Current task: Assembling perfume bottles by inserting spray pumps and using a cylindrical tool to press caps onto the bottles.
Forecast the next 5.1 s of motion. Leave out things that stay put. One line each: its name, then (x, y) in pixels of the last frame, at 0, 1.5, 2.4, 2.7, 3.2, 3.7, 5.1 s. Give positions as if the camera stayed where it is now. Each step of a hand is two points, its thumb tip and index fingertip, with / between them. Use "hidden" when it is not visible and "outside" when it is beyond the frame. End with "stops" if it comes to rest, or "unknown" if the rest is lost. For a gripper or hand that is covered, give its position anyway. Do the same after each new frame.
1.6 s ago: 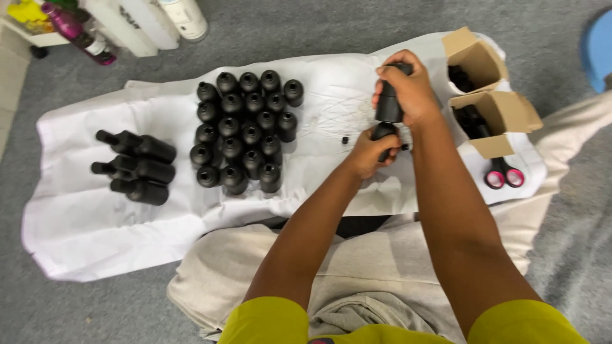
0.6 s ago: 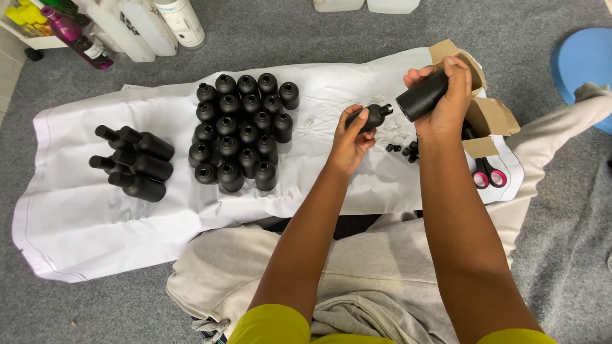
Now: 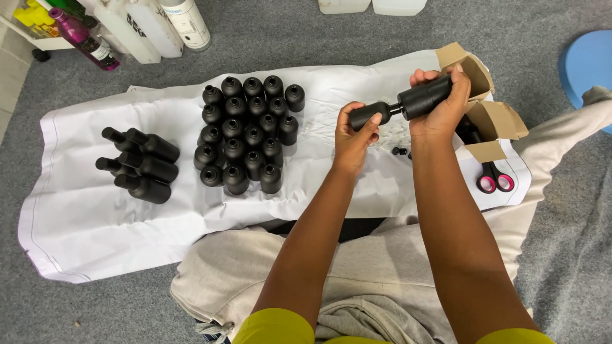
black perfume bottle: (369, 116) (391, 137) (384, 141) (383, 143) (379, 145) (380, 143) (385, 141)
black cylindrical pressing tool: (427, 97) (415, 96) (391, 93) (396, 98) (389, 102) (388, 101) (427, 77)
left hand: (376, 119)/(363, 106) (403, 146)/(411, 138) (401, 144)/(401, 139) (400, 147)/(400, 142) (397, 148)/(396, 142) (395, 146)/(393, 140) (398, 147)/(398, 141)
right hand: (461, 70)/(452, 69) (406, 61)/(427, 74) (412, 54)/(381, 60) (403, 63)/(394, 65) (391, 66)/(384, 73) (387, 67)/(385, 76) (462, 33)/(442, 42)

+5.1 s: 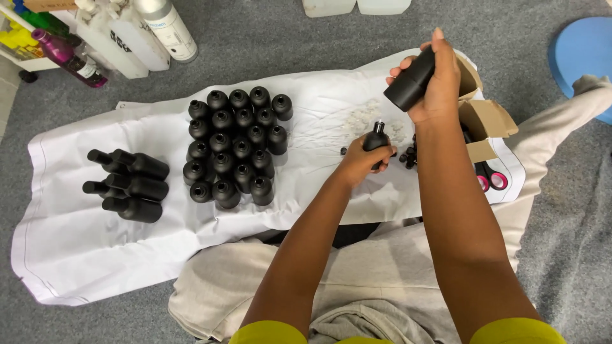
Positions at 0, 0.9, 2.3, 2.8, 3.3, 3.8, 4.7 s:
black perfume bottle: (376, 145) (380, 144) (376, 150) (378, 146) (382, 141) (381, 131) (367, 126)
black cylindrical pressing tool: (412, 81) (396, 99) (388, 106) (390, 106) (400, 103) (447, 86) (409, 88)
left hand: (389, 151)/(389, 145) (397, 144)/(391, 140) (391, 154)/(387, 148) (391, 154)/(388, 150) (398, 149)/(390, 137) (390, 138)/(380, 116) (385, 130)/(364, 111)
right hand: (444, 36)/(426, 44) (407, 62)/(391, 70) (375, 92)/(382, 80) (380, 91)/(388, 79) (399, 80)/(405, 71) (475, 57)/(469, 44) (395, 91)/(405, 66)

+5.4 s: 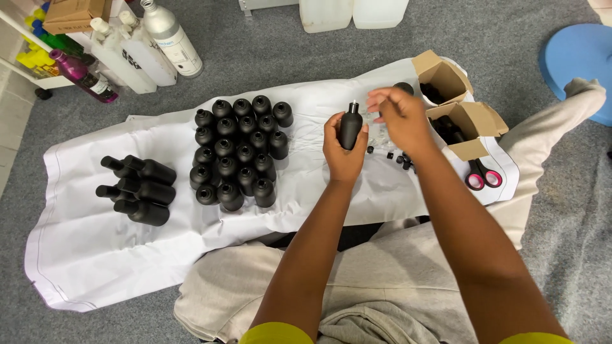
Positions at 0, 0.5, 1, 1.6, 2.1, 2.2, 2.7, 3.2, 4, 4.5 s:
black perfume bottle: (350, 129) (351, 132) (349, 124) (345, 136) (351, 130) (350, 130) (354, 130) (352, 132) (349, 135) (346, 141)
black cylindrical pressing tool: (402, 94) (402, 94) (402, 94) (402, 94) (402, 94) (402, 94) (402, 94) (402, 94) (402, 94) (405, 65)
left hand: (366, 126)/(344, 114) (357, 127)/(347, 117) (338, 116)/(346, 113) (333, 120)/(343, 127) (356, 134)/(345, 121) (361, 137)/(345, 121) (359, 132)/(351, 117) (348, 130)/(350, 119) (363, 145)/(349, 124) (362, 146)/(355, 135)
right hand: (383, 103)/(370, 95) (373, 117)/(362, 115) (369, 121)/(362, 116) (370, 122)/(362, 117) (373, 119)/(366, 114) (373, 119)/(366, 114) (375, 117)/(366, 114) (377, 117)/(370, 110) (387, 96)/(387, 65) (408, 73)/(416, 43)

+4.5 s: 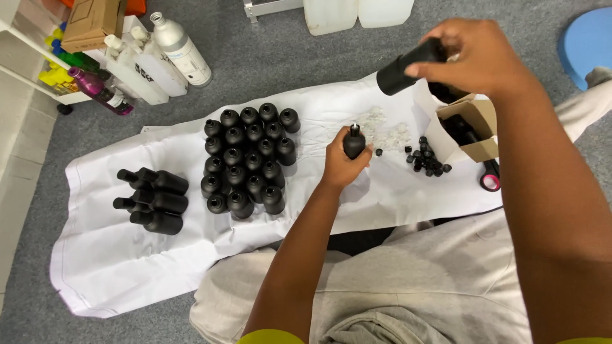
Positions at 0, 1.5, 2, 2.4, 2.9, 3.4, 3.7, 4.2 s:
black cylindrical pressing tool: (411, 67) (355, 113) (357, 113) (357, 112) (360, 114) (361, 113) (360, 111) (385, 71)
right hand: (417, 73)/(424, 42) (343, 92)/(349, 89) (344, 93)/(350, 88) (347, 93)/(356, 85) (349, 104)/(355, 87) (355, 104)/(360, 87) (350, 99)/(361, 87) (372, 58)/(384, 39)

